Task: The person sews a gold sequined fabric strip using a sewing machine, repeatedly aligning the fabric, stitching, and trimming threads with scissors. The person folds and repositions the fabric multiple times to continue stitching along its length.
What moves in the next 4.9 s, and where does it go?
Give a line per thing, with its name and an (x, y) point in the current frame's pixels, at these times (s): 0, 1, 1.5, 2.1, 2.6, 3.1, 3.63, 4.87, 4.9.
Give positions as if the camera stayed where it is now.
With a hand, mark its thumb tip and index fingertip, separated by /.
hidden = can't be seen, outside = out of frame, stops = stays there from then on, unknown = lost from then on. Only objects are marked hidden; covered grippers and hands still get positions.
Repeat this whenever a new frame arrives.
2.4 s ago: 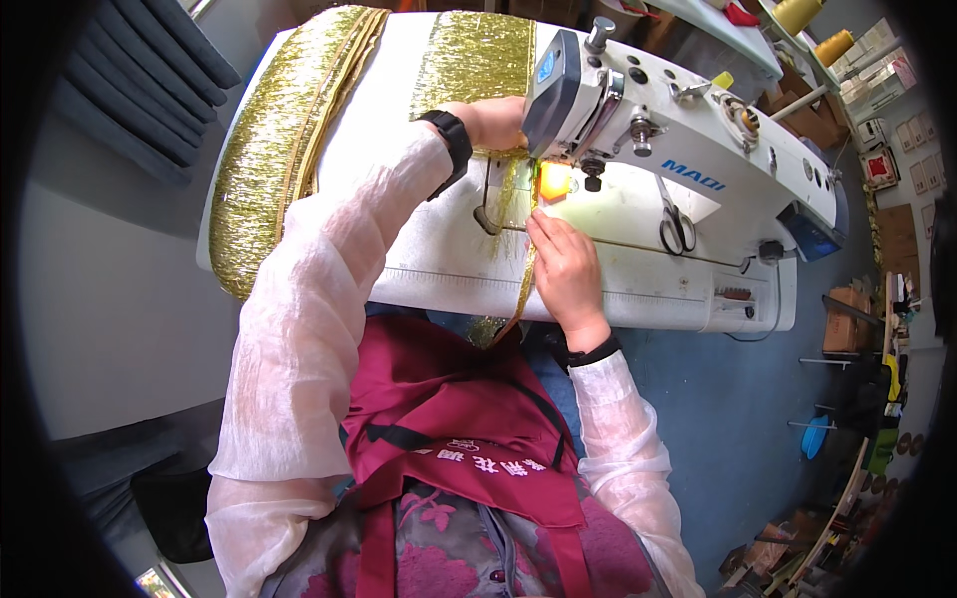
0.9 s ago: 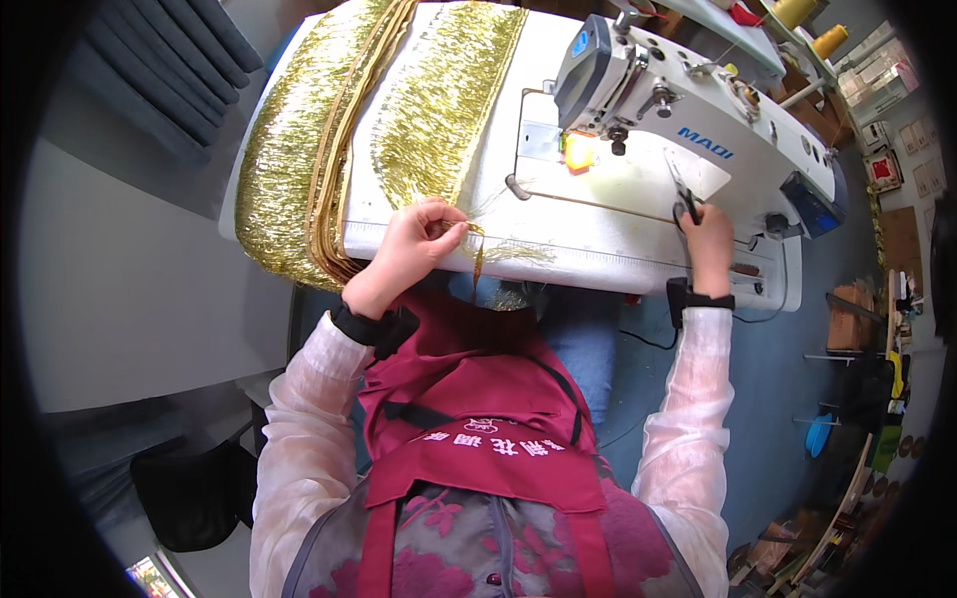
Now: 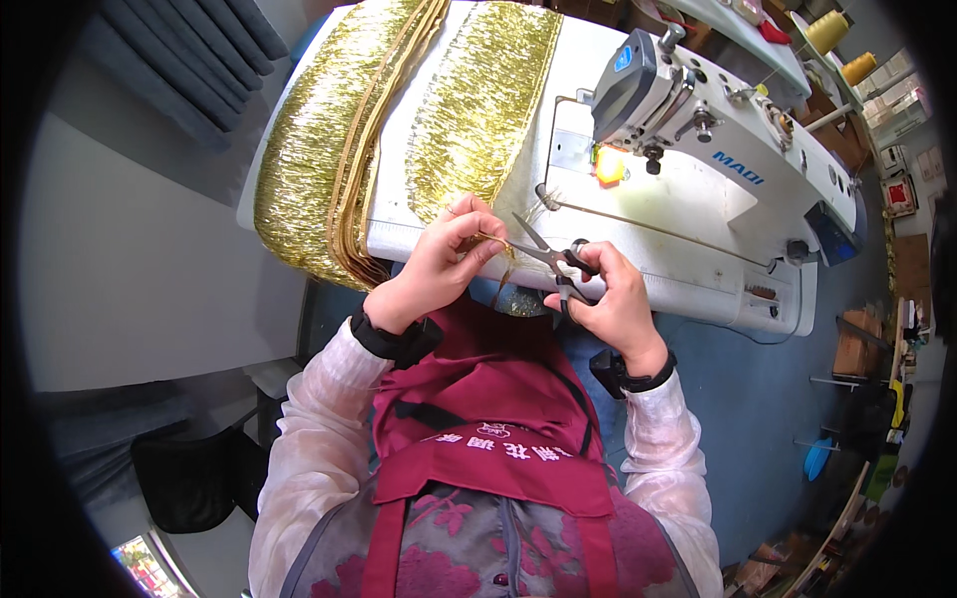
black-handled scissors: (553, 260) (549, 259) (694, 232) (707, 218) stops
gold fringe fabric strip: (478, 108) (484, 114) (483, 108) (477, 99) (475, 78) (434, 64) (447, 99) (460, 88) (460, 87)
narrow gold ribbon: (507, 269) (519, 273) (511, 278) (496, 277) (460, 270) (532, 214) (578, 288) (614, 274) (614, 274)
left hand: (499, 247)/(503, 241) (507, 254)/(513, 246) (512, 256)/(516, 251) (476, 254)/(480, 244) (432, 217)/(426, 200) (312, 129)/(304, 117) (369, 228)/(372, 218) (365, 225)/(362, 220) (365, 225)/(361, 220)
right hand: (544, 300)/(578, 262) (563, 290)/(591, 263) (685, 250)/(704, 253) (595, 221)/(582, 216) (450, 199)/(439, 189) (557, 226)/(549, 209) (664, 317)/(663, 312) (705, 296)/(706, 295) (705, 296)/(707, 295)

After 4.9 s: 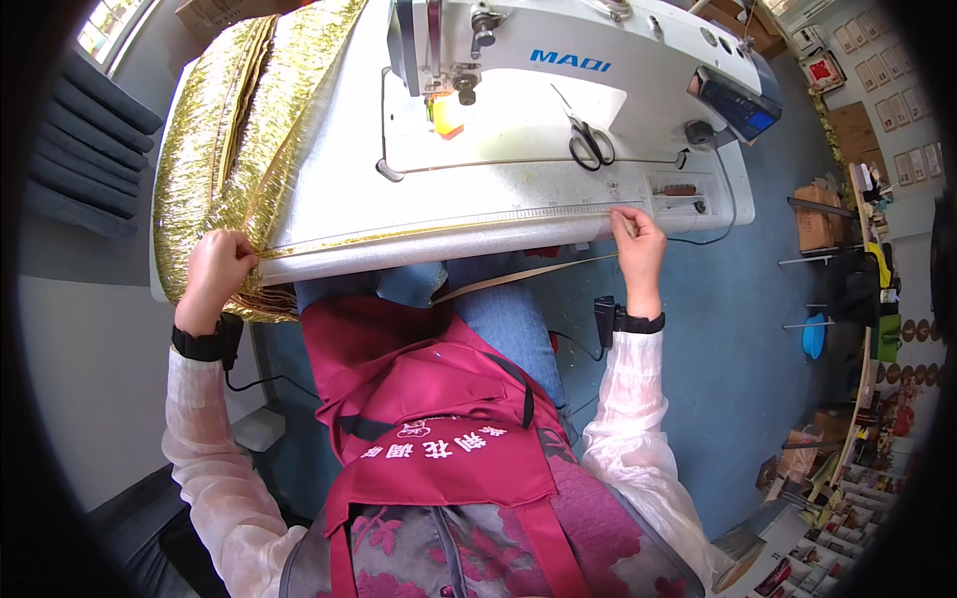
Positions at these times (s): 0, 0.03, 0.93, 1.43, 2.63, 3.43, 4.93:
black-handled scissors: (582, 132) (582, 132) (582, 132) (575, 135) (603, 150) (600, 133) (600, 133)
gold fringe fabric strip: (304, 97) (303, 97) (305, 70) (305, 70) (305, 70) (308, 18) hidden
narrow gold ribbon: (493, 223) (493, 223) (503, 263) (460, 246) (447, 263) (380, 313) (349, 243)
left hand: (250, 261)/(246, 257) (250, 260)/(245, 257) (498, 263)/(495, 259) (457, 238)/(470, 243) (439, 273)/(439, 276) (382, 353)/(377, 329) (300, 242)/(237, 245)
right hand: (613, 213)/(615, 211) (613, 213)/(615, 212) (510, 262)/(511, 259) (577, 155)/(591, 158) (601, 172)/(620, 171) (298, 59)/(301, 46) (415, 228)/(433, 226)

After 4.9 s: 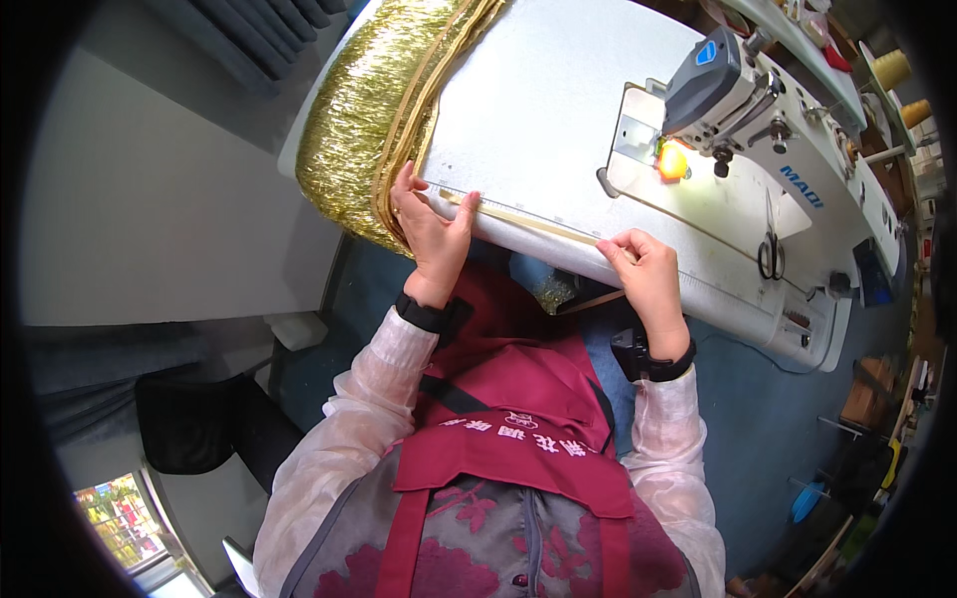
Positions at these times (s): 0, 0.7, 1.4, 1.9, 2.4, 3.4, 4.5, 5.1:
gold fringe fabric strip: hidden hidden hidden hidden hidden (396, 85) (546, 157) (575, 145)
narrow gold ribbon: (531, 224) (609, 260) (614, 257) (621, 263) (618, 282) (610, 328) (671, 329) (614, 315)
left hand: (474, 196)/(409, 165) (458, 190)/(398, 158) (457, 189)/(399, 156) (467, 187)/(424, 147) (663, 347)/(647, 360) (468, 133)/(468, 106) (579, 315)/(595, 318) (550, 328)/(558, 328)
right hand: (600, 244)/(612, 249) (721, 308)/(720, 308) (738, 310)/(739, 308) (743, 311)/(745, 309) (666, 355)/(678, 346) (644, 379)/(650, 378) (689, 323)/(696, 319) (604, 262)/(610, 258)

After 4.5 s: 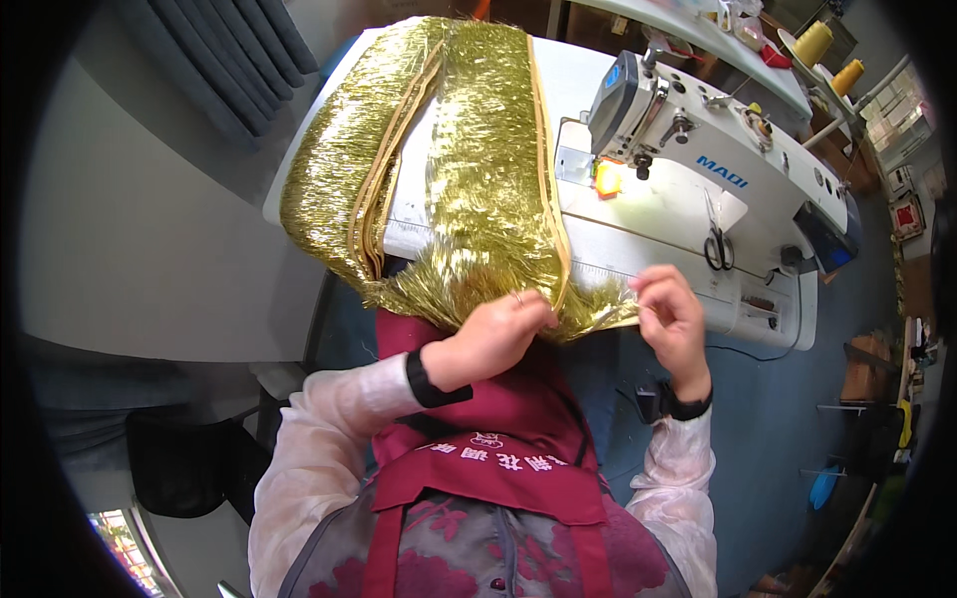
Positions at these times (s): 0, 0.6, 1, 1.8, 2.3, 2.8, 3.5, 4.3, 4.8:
gold fringe fabric strip: (490, 187) (519, 178) (499, 218) (487, 220) (527, 341) (532, 334) (554, 324) (499, 329) (515, 262)
narrow gold ribbon: (621, 321) (570, 320) (542, 319) (546, 326) (546, 348) (561, 336) (573, 317) (464, 331) (562, 282)
left hand: (536, 323)/(550, 323) (513, 341)/(522, 342) (544, 159)/(559, 161) (514, 161)/(515, 157) (539, 330)/(533, 313) (530, 303)/(522, 299) (552, 310)/(564, 309) (485, 304)/(484, 298) (553, 157)/(552, 152)
right hand: (637, 314)/(642, 308) (557, 278)/(561, 274) (549, 325)/(554, 317) (557, 338)/(562, 332) (553, 350)/(560, 342) (568, 342)/(576, 334) (569, 320)/(579, 318) (537, 308)/(539, 327) (559, 355)/(550, 352)

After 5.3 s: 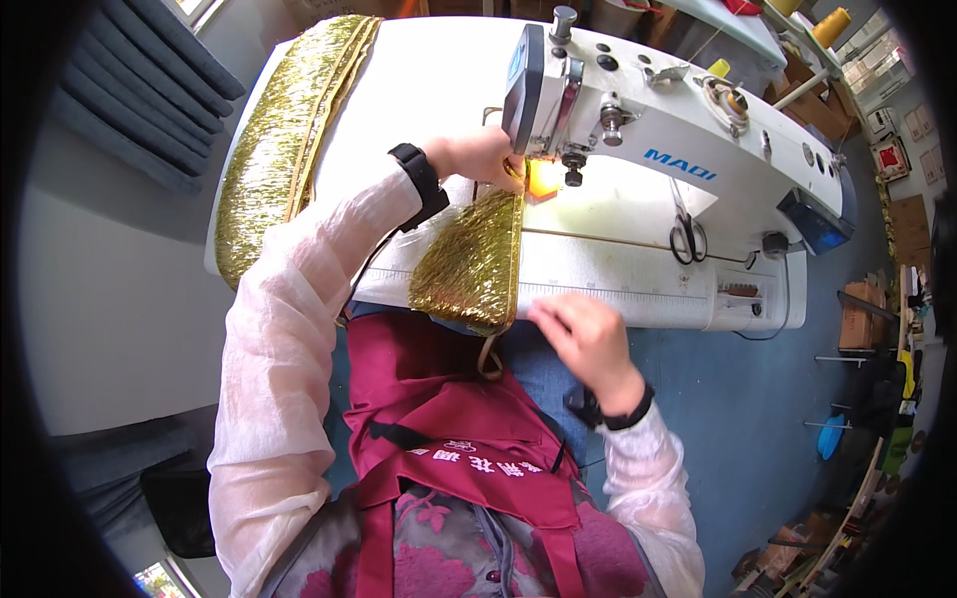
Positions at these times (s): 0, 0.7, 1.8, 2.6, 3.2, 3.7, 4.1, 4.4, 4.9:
gold fringe fabric strip: (473, 262) (470, 260) (472, 285) (489, 300) (490, 298) (487, 300) stops
narrow gold ribbon: (517, 254) (513, 247) (512, 270) (523, 279) stops
left hand: (515, 191)/(511, 177) (465, 96)/(487, 74) (484, 223)/(509, 189) (520, 248)/(521, 196) (524, 245)/(526, 195) (525, 245)/(528, 195) (523, 243)/(523, 197) (524, 242)/(524, 198) (525, 236)/(525, 193)
right hand: (537, 319)/(542, 306) (517, 251)/(519, 208) (520, 249)/(523, 220) (579, 169)/(589, 165) (582, 172)/(591, 167) (583, 164)/(591, 161) (553, 279)/(534, 265) (541, 292)/(516, 276) (541, 288)/(517, 272)

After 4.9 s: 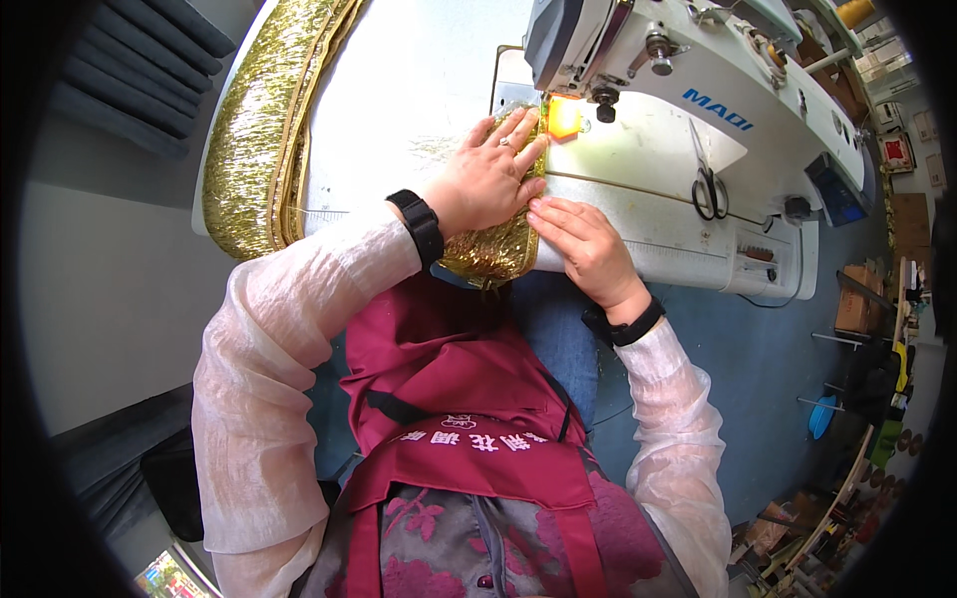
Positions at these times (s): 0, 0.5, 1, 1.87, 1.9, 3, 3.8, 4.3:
gold fringe fabric strip: (493, 250) (492, 247) (489, 235) (489, 197) (489, 196) (493, 203) (496, 181) (495, 170)
narrow gold ribbon: (535, 232) (534, 232) (535, 222) (534, 194) (534, 193) (538, 220) stops
left hand: (540, 180)/(540, 136) (540, 174)/(536, 130) (526, 163)/(534, 122) (512, 317)/(538, 289) (514, 322)/(540, 296) (532, 373)/(556, 344) (527, 382)/(549, 350) (523, 364)/(551, 337)
right hand: (558, 237)/(533, 218) (557, 232)/(534, 211) (511, 290)/(528, 293) (544, 263)/(535, 238) (538, 257)/(530, 231) (537, 330)/(536, 310) (539, 340)/(535, 324) (540, 332)/(537, 314)

